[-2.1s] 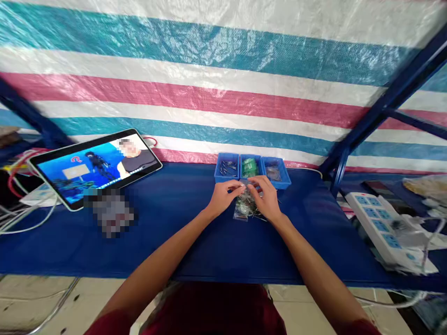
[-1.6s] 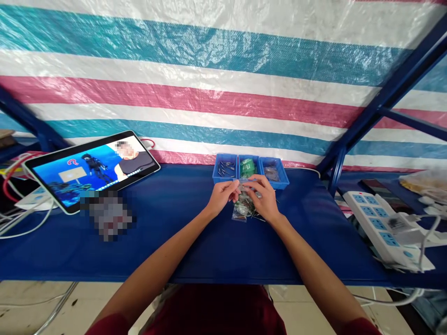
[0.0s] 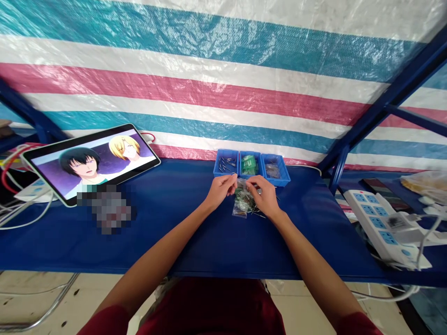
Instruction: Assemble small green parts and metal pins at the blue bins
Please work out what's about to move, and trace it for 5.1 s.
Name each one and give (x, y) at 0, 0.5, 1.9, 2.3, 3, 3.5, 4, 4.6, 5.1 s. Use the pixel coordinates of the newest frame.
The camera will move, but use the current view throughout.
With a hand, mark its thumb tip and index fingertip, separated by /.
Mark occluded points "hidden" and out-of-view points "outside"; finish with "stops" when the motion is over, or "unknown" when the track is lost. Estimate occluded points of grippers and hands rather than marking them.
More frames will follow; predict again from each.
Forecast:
small clear plastic bag: (240, 209) (240, 209) (238, 208) (242, 187) (244, 185) (245, 180) (247, 185) (247, 186) (245, 181)
left hand: (238, 174)/(236, 189) (242, 178)/(238, 191) (239, 206)/(232, 208) (241, 184)/(239, 189) (244, 188)/(243, 191) (242, 175)/(243, 174) (244, 181)/(246, 181) (245, 180)/(245, 174) (243, 179)/(244, 175)

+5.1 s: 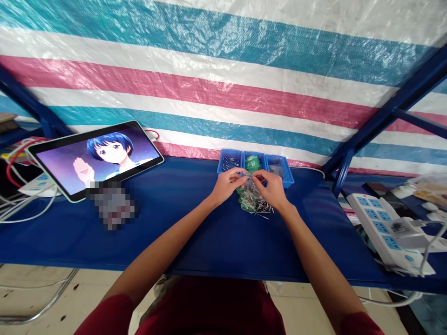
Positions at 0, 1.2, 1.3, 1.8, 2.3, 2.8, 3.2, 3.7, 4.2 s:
small clear plastic bag: (250, 181) (259, 174) hidden hidden hidden hidden hidden hidden hidden
left hand: (248, 179)/(248, 176) (241, 176)/(243, 179) (242, 179)/(242, 183) (247, 196)/(249, 193) (243, 186)/(244, 189) (248, 188)/(249, 187) (245, 184)/(245, 185) (242, 181)/(241, 189) (244, 183)/(242, 189)
right hand: (253, 178)/(251, 179) (260, 177)/(259, 181) (272, 172)/(270, 169) (253, 195)/(257, 198) (252, 198)/(253, 199) (259, 181)/(259, 183) (255, 183)/(256, 185) (251, 185)/(251, 184) (253, 184)/(251, 184)

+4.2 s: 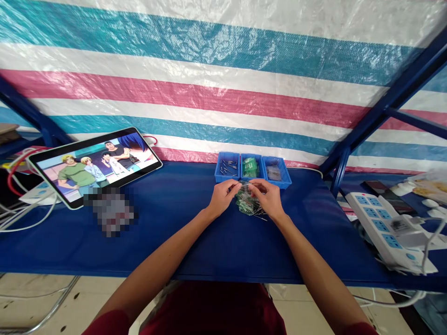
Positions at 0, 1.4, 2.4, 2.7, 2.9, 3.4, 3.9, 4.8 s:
left hand: (241, 185)/(239, 191) (243, 186)/(242, 181) (242, 187)/(242, 188) (240, 184)/(237, 190) (242, 187)/(241, 189) (238, 183)/(240, 183) (244, 187)/(239, 183) (231, 170)/(228, 161)
right hand: (250, 186)/(248, 186) (246, 189)/(244, 193) (249, 186)/(247, 191) (245, 190)/(244, 194) (247, 188)/(245, 192) (252, 183)/(249, 187) (244, 192)/(242, 192) (253, 182)/(254, 193)

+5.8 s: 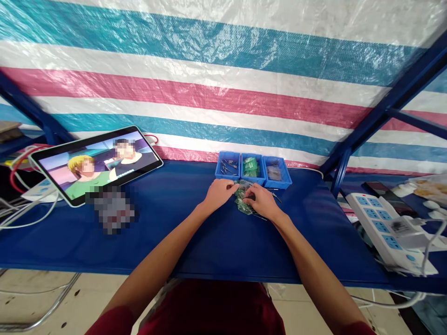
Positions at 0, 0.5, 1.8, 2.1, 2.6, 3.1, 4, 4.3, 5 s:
left hand: (238, 185)/(230, 195) (245, 188)/(243, 193) (245, 187)/(241, 193) (245, 183)/(245, 186) (245, 184)/(244, 186) (245, 183)/(240, 193) (236, 178)/(234, 185) (234, 181)/(229, 191) (241, 189)/(239, 190)
right hand: (245, 199)/(246, 199) (248, 188)/(249, 186) (249, 189)/(244, 189) (249, 186)/(249, 187) (250, 186)/(248, 187) (252, 186)/(247, 184) (249, 187)/(251, 190) (273, 172)/(277, 166) (259, 180)/(258, 175)

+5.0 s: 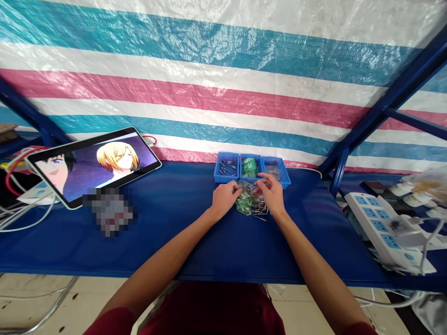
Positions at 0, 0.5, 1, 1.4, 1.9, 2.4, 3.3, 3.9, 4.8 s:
small clear plastic bag: (246, 189) (243, 187) (243, 185) (246, 187) (246, 188) (244, 183) (246, 188) (254, 182) (295, 171)
left hand: (240, 189)/(238, 191) (241, 186)/(238, 187) (242, 184)/(237, 176) (244, 185)/(241, 189) (244, 184)/(243, 186) (244, 186)/(243, 174) (246, 187)/(245, 184) (232, 177)/(226, 191) (234, 186)/(234, 190)
right hand: (258, 181)/(257, 176) (247, 187)/(246, 188) (249, 189)/(243, 185) (251, 184)/(247, 189) (249, 186)/(248, 188) (250, 188)/(245, 180) (248, 186)/(248, 182) (259, 177)/(258, 184) (298, 169)/(296, 165)

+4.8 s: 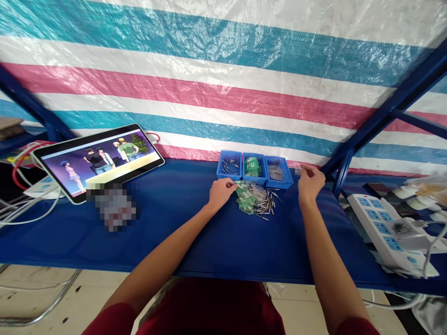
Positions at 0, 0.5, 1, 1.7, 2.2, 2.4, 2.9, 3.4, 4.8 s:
small bag of green parts: (240, 189) (238, 187) (236, 181) (244, 182) stops
left hand: (236, 185)/(235, 189) (234, 183)/(234, 186) (231, 178)/(230, 181) (243, 182)/(237, 173) (242, 181)/(242, 182) (245, 180)/(241, 182) (247, 180)/(246, 178) (237, 174)/(243, 185) (241, 177)/(241, 186)
right hand: (301, 168)/(298, 165) (297, 173)/(294, 173) (274, 162)/(271, 160) (251, 181)/(251, 178) (250, 183)/(248, 185) (256, 180)/(248, 179) (252, 181)/(255, 174) (250, 183)/(249, 183) (252, 181)/(253, 181)

